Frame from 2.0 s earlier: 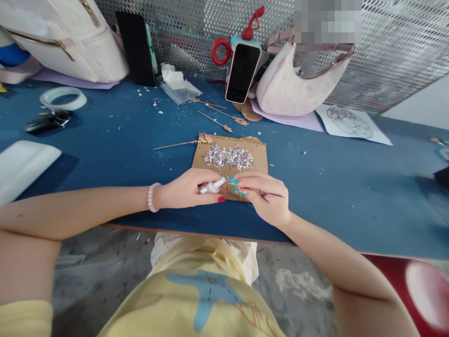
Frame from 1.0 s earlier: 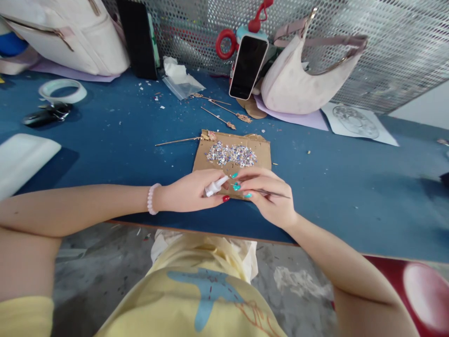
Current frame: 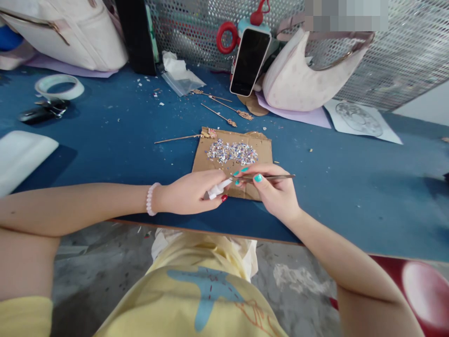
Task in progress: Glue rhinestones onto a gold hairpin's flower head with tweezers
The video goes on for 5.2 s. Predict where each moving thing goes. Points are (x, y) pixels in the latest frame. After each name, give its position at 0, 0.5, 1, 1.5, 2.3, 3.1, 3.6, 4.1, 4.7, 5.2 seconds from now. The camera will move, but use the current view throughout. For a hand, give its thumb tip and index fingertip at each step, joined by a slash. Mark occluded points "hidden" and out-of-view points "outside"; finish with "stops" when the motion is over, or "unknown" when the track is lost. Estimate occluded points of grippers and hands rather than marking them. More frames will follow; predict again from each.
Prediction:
small white glue bottle: (217, 190) (216, 190) (217, 191) (218, 192) (218, 197) (207, 195) (208, 197) (207, 197) (207, 202) (209, 202)
metal tweezers: (265, 177) (264, 199) (261, 202) (269, 198) (272, 209) (251, 210) (253, 211) (253, 210) (253, 211) (262, 214)
left hand: (224, 197)/(220, 195) (222, 198)/(220, 193) (221, 198)/(222, 191) (222, 198)/(219, 194) (220, 206)/(226, 199) (221, 190)/(226, 184) (222, 192)/(227, 188) (223, 192)/(225, 192) (223, 195)/(222, 199) (224, 196)/(222, 201)
right hand: (253, 177)/(243, 173) (244, 195)/(234, 190) (247, 195)/(233, 190) (252, 194)/(241, 187) (255, 205)/(243, 197) (241, 210)/(232, 208) (239, 203)/(232, 201) (239, 201)/(233, 201) (242, 205)/(235, 206) (246, 207)/(243, 207)

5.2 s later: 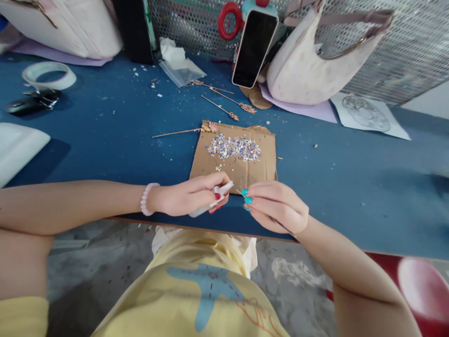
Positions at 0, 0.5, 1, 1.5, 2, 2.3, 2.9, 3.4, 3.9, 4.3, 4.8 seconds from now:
small white glue bottle: (210, 200) (214, 195) (215, 195) (215, 196) (216, 203) (216, 205) (216, 204) (216, 206) (216, 205) (214, 212) (211, 191)
metal tweezers: (267, 213) (269, 197) (265, 202) (270, 200) (268, 195) (268, 195) (271, 196) (272, 190) (275, 187) (301, 159) (299, 149)
left hand: (226, 194)/(223, 199) (226, 204)/(224, 195) (228, 203)/(222, 202) (227, 203)/(221, 203) (225, 211)/(223, 211) (225, 212)/(218, 211) (225, 213)/(221, 212) (225, 214)/(221, 214) (224, 213)/(227, 212) (219, 218)/(226, 218) (218, 198)/(220, 202)
right hand: (249, 206)/(246, 206) (245, 199)/(247, 189) (242, 203)/(240, 197) (248, 197)/(245, 192) (251, 201)/(243, 189) (250, 204)/(249, 187) (250, 205)/(247, 196) (255, 200)/(250, 195) (260, 193)/(257, 187) (291, 153)/(290, 152) (292, 142)/(284, 144)

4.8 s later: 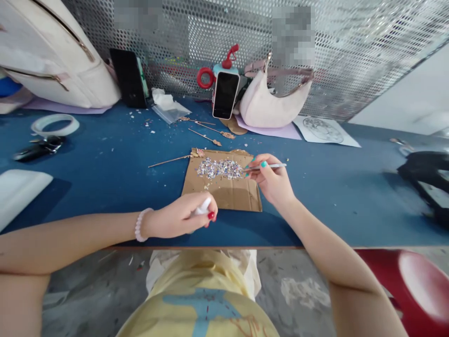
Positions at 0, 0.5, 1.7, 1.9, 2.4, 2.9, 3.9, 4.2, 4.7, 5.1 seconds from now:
small white glue bottle: (201, 209) (197, 196) (247, 140) (246, 137) (215, 188) (219, 204) (219, 209) (218, 205) (220, 211) (219, 212)
metal tweezers: (266, 167) (243, 194) (243, 207) (245, 206) (261, 188) (259, 193) (264, 197) stops
left hand: (208, 215)/(210, 218) (213, 204)/(203, 199) (249, 146)/(247, 145) (249, 145)/(248, 142) (229, 198)/(226, 194) (231, 212)/(226, 211) (231, 215)/(227, 215) (231, 212)/(227, 212) (232, 219)/(226, 218) (232, 219)/(227, 218)
right hand: (259, 162)/(255, 163) (231, 202)/(227, 198) (229, 221)/(226, 218) (229, 220)/(226, 217) (249, 196)/(250, 186) (244, 200)/(243, 192) (246, 207)/(243, 202) (248, 206)/(246, 199) (246, 209)/(244, 200) (250, 209)/(245, 203)

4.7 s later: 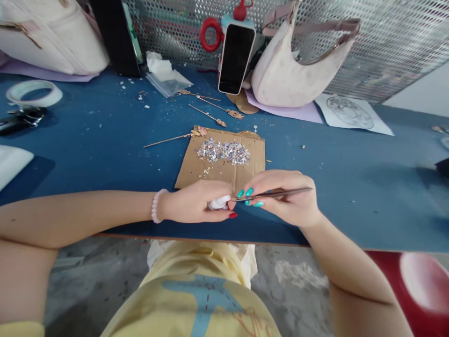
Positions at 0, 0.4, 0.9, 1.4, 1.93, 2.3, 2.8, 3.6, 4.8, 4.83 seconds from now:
metal tweezers: (274, 194) (276, 195) (279, 197) (275, 197) (285, 191) (280, 196) (281, 200) (273, 204) (275, 211) (275, 211)
left hand: (233, 212)/(226, 211) (233, 213)/(227, 212) (234, 214)/(228, 214) (234, 215)/(230, 214) (232, 219)/(229, 216) (231, 220)/(227, 220) (229, 222)/(228, 212) (225, 226)/(234, 227) (224, 221)/(232, 226) (224, 221)/(232, 226)
right hand: (251, 206)/(249, 195) (256, 207)/(251, 199) (254, 208)/(251, 202) (254, 209)/(247, 199) (260, 203)/(255, 193) (258, 209)/(253, 205) (255, 207)/(250, 204) (256, 216)/(245, 213) (257, 225)/(249, 225) (257, 225)/(248, 225)

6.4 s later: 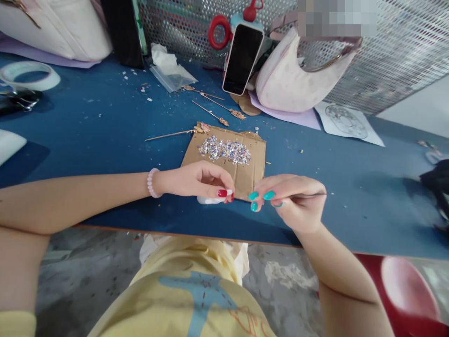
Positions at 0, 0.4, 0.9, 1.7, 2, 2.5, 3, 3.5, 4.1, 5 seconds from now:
small white glue bottle: (211, 198) (215, 195) (217, 189) (198, 184) (199, 183) (200, 185) (202, 177) (204, 177) (209, 176) (192, 140)
metal tweezers: (289, 197) (283, 194) (281, 192) (276, 192) (271, 191) (265, 192) (271, 188) (271, 187) (260, 189) (246, 149)
left hand: (228, 199)/(231, 197) (226, 204)/(226, 197) (225, 197)/(230, 197) (224, 174)/(233, 175) (228, 173)/(233, 176) (233, 181)/(226, 186) (228, 183)/(223, 186) (230, 182)/(228, 184) (228, 185)/(220, 188) (205, 147)/(214, 134)
right hand: (270, 206)/(268, 199) (260, 206)/(257, 193) (255, 199)/(255, 189) (252, 187)/(247, 185) (250, 187)/(245, 182) (248, 189)/(240, 184) (252, 187)/(245, 183) (251, 187)/(245, 181) (252, 189)/(239, 195) (229, 152)/(225, 147)

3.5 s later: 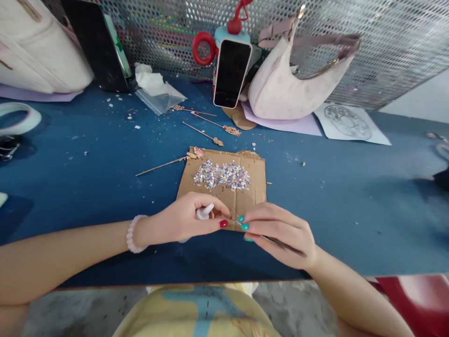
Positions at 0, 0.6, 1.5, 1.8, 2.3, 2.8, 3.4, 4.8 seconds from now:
small white glue bottle: (200, 217) (205, 215) (183, 176) (188, 184) (197, 203) (199, 206) (202, 210) (199, 202)
metal tweezers: (274, 240) (262, 240) (242, 186) (240, 183) (241, 201) (244, 207) (245, 204) (239, 192)
left hand: (228, 223)/(227, 221) (226, 226)/(218, 228) (198, 181)/(207, 165) (200, 187)/(202, 186) (204, 201)/(201, 204) (205, 203)/(202, 205) (205, 207)/(202, 207) (208, 199)/(204, 203)
right hand: (251, 235)/(244, 232) (252, 243)/(239, 245) (224, 189)/(219, 185) (229, 187)/(231, 179) (227, 204)/(223, 204) (229, 208)/(219, 207) (222, 220)/(218, 211) (229, 201)/(226, 193)

